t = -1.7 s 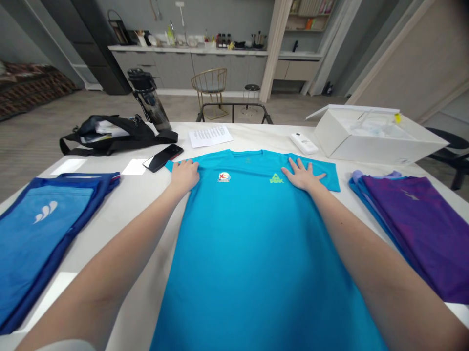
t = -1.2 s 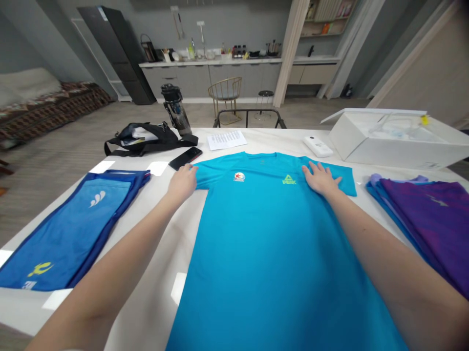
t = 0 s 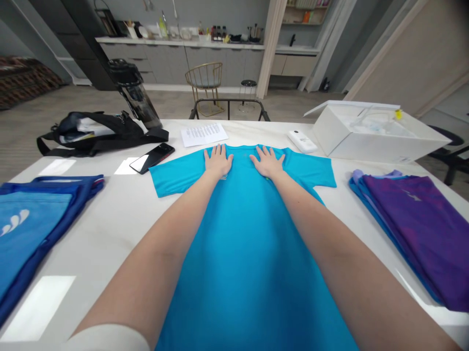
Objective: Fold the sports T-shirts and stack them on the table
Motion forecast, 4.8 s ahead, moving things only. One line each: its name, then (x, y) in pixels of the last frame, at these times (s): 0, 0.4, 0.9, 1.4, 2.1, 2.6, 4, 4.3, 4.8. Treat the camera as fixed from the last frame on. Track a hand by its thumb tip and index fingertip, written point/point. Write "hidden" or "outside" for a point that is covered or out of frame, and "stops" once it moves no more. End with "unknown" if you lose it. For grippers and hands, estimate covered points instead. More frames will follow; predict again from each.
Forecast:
left hand: (233, 155)/(225, 146) (245, 183)/(240, 169) unknown
right hand: (250, 155)/(257, 147) (254, 181)/(260, 167) (265, 186)/(271, 172) (249, 167)/(257, 160) (255, 193)/(261, 178) (256, 272)/(257, 239) outside/(309, 302) (309, 321)/(309, 277) (316, 338)/(320, 289)

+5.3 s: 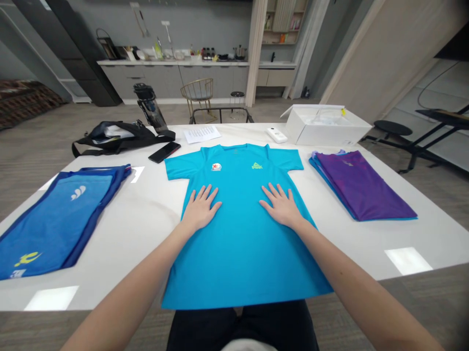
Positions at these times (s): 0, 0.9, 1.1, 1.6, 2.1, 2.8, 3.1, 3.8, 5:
left hand: (220, 203)/(218, 189) (197, 164)/(187, 160) (203, 160)/(194, 154) (208, 158)/(200, 153) (223, 149)/(216, 147) (234, 151)/(234, 146) (237, 155)/(233, 148) (243, 196)/(240, 183) (210, 263)/(210, 237)
right hand: (260, 202)/(262, 188) (272, 157)/(279, 154) (269, 153)/(277, 149) (270, 150)/(278, 149) (241, 150)/(249, 144) (238, 150)/(238, 144) (241, 151)/(243, 146) (247, 190)/(249, 179) (289, 247)/(288, 225)

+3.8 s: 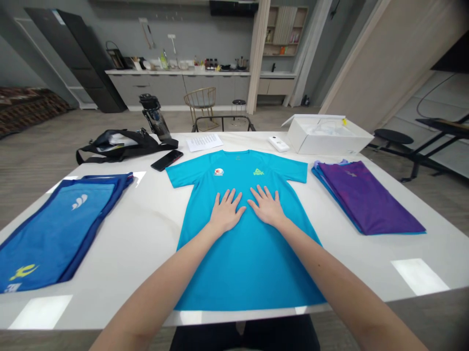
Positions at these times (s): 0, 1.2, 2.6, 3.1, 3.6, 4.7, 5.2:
left hand: (245, 207)/(242, 193) (212, 279)/(211, 251) (237, 234)/(239, 217) (237, 178)/(236, 178) (257, 153)/(257, 152) (225, 169)/(217, 176) (222, 184)/(219, 182)
right hand: (249, 200)/(251, 189) (294, 262)/(291, 238) (264, 231)/(262, 214) (278, 179)/(279, 180) (299, 161)/(300, 162) (249, 152)/(245, 148) (250, 154)/(249, 154)

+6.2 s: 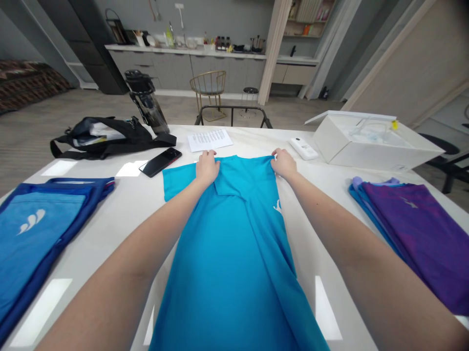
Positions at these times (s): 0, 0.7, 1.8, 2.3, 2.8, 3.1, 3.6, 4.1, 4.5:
turquoise sports T-shirt: (234, 244) (239, 271) (244, 318) (242, 333) (238, 316) (237, 321) (235, 316) (237, 255) (240, 239)
left hand: (218, 162)/(218, 154) (258, 258)/(264, 245) outside outside outside outside outside (167, 183)/(169, 177) (169, 173)/(168, 170)
right hand: (274, 159)/(272, 155) (282, 258)/(277, 257) outside outside outside outside outside (232, 183)/(230, 182) (223, 160)/(222, 157)

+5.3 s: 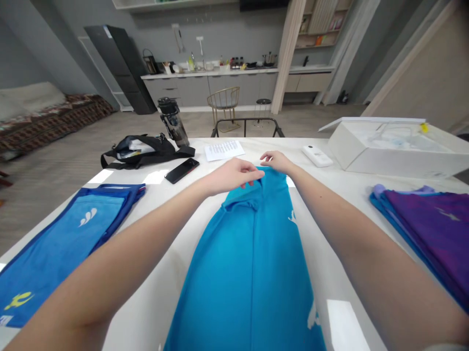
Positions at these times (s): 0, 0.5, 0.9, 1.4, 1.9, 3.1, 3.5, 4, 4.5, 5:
turquoise sports T-shirt: (249, 249) (248, 247) (248, 246) (261, 247) (264, 246) (267, 283) (266, 302) (265, 303) (262, 325) (263, 344)
left hand: (260, 171)/(253, 179) (243, 167)/(247, 166) (244, 166)/(245, 167) (242, 164)/(242, 166) (236, 162)/(236, 163) (233, 320)/(225, 314) outside outside outside outside
right hand: (261, 164)/(261, 162) (280, 208)/(286, 212) (287, 207)/(290, 213) (290, 178)/(293, 178) (286, 168)/(286, 168) (249, 272)/(244, 264) (241, 299)/(236, 289) outside/(240, 350) outside outside

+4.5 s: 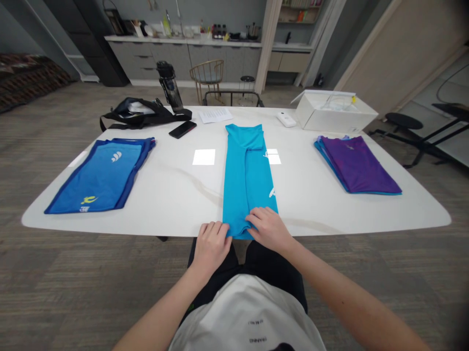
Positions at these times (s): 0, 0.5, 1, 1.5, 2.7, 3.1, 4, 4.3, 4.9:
turquoise sports T-shirt: (248, 176) (249, 178) (251, 180) (251, 183) (251, 181) (251, 181) (250, 165) (249, 162) (247, 153)
left hand: (224, 232)/(228, 233) (224, 233)/(232, 228) (225, 245)/(237, 242) (226, 240)/(236, 239) (227, 237)/(235, 236) (234, 225)/(239, 224) (236, 175)/(233, 175) (239, 169)/(236, 172) (239, 131)/(235, 130)
right hand: (249, 224)/(247, 223) (261, 226)/(256, 226) (263, 241)/(258, 238) (264, 244)/(261, 244) (284, 232)/(274, 230) (283, 228)/(278, 231) (273, 179)/(276, 182) (268, 174)/(271, 179) (258, 132)/(260, 133)

